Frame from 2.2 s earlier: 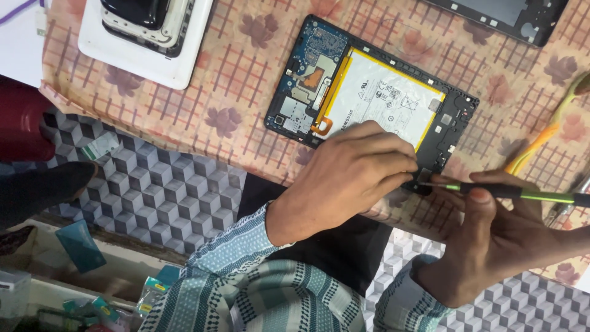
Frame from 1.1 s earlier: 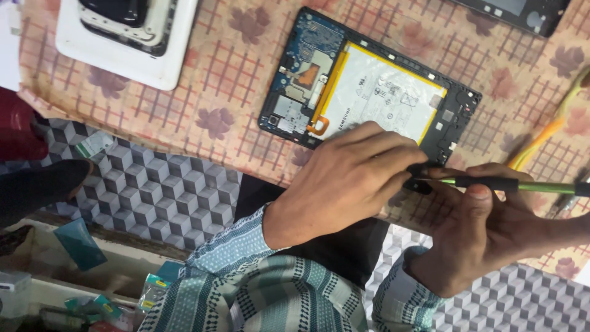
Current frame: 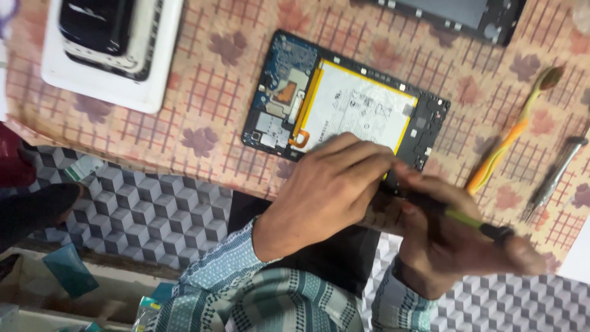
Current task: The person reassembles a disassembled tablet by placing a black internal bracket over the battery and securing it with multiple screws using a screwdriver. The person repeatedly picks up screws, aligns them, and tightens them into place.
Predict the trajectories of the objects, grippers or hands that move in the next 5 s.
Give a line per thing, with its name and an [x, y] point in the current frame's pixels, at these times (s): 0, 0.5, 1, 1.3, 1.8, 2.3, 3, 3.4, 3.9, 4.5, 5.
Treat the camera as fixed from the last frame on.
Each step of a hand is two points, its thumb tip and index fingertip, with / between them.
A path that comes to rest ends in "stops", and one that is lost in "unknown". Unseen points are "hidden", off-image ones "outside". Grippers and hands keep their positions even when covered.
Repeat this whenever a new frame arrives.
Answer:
green and black screwdriver: [447, 211] [452, 209] [449, 206] [449, 206] [451, 196] [462, 179] [459, 187] [446, 201] [445, 205] [582, 184] [565, 192]
left hand: [371, 182]/[387, 164] [380, 179]/[400, 160] [378, 200]/[428, 135] [384, 199]/[419, 117] [372, 196]/[406, 109] [382, 198]/[405, 100] [384, 199]/[409, 102] [378, 198]/[404, 109] [382, 197]/[419, 114] [392, 187]/[411, 102] [405, 199]/[418, 128]
right hand: [413, 201]/[506, 240] [423, 217]/[518, 214] [423, 215]/[495, 200] [416, 207]/[509, 177] [418, 192]/[490, 163] [430, 182]/[537, 162] [429, 198]/[547, 191] [415, 202]/[484, 188] [411, 212]/[474, 210] [535, 167]/outside [576, 177]/outside

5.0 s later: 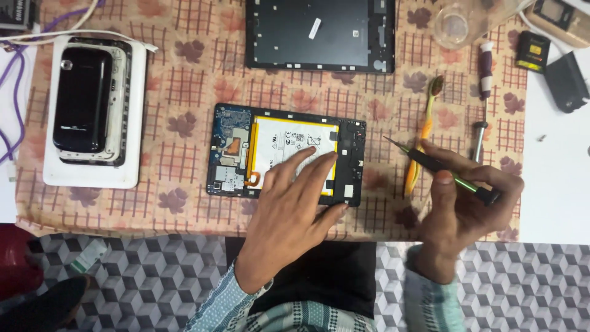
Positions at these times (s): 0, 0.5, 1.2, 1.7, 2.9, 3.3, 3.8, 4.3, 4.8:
green and black screwdriver: [444, 172] [414, 33] outside [413, 143] [429, 211] [423, 209] [411, 222] [423, 192] [424, 192]
left hand: [346, 209]/[332, 157] [349, 211]/[339, 170] [341, 213]/[336, 180] [321, 175]/[315, 136] [331, 203]/[339, 202] [333, 200]/[342, 195] [329, 197]/[340, 190] [338, 198]/[346, 182] [344, 200]/[349, 187]
right hand: [445, 160]/[476, 164] [411, 36]/[429, 23] [379, 6]/outside [420, 143]/[430, 151] [433, 215]/[492, 210] [429, 206]/[482, 212] [386, 214]/[459, 239] [396, 190]/[474, 191] [398, 191]/[473, 191]

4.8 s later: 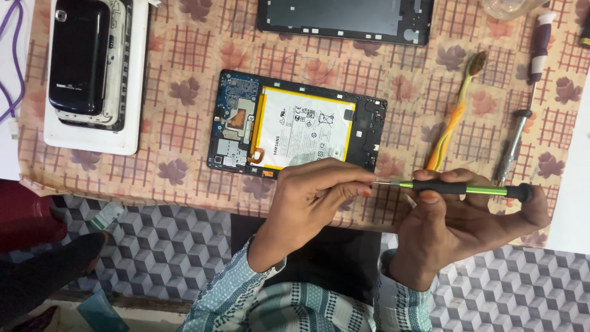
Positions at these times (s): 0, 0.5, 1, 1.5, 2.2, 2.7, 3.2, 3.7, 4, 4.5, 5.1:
green and black screwdriver: [459, 188] [437, 204] [413, 215] [403, 225] [476, 184] [452, 163] [459, 164] [442, 125] [434, 121] stops
left hand: [362, 188]/[370, 174] [342, 172]/[350, 166] [337, 174]/[345, 170] [340, 175]/[347, 174] [330, 150]/[330, 133] [337, 174]/[345, 148] [368, 196]/[356, 130] [373, 197]/[355, 125] stops
right hand: [427, 184]/[522, 194] [419, 193]/[509, 205] [394, 195]/[460, 223] [390, 217]/[448, 240] [455, 172]/[538, 208] [442, 155]/[501, 182] [448, 152]/[508, 187] [433, 119]/[499, 133] [425, 116]/[483, 135] [423, 114]/[475, 131] [421, 114]/[471, 129]

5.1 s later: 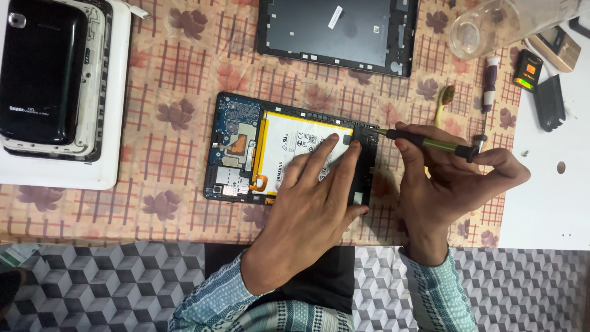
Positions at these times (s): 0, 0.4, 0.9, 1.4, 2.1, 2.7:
green and black screwdriver: [424, 141] [424, 140] [425, 128] [430, 115] [440, 110] [448, 122]
left hand: [367, 209]/[352, 145] [366, 210]/[355, 144] [371, 208]/[359, 140] [375, 213]/[361, 144] [379, 212]/[364, 143] [373, 205]/[353, 141]
right hand: [411, 135]/[464, 150] [411, 134]/[468, 151] [410, 127]/[469, 137] [417, 123]/[482, 123] [425, 111]/[491, 117] [432, 116]/[506, 121]

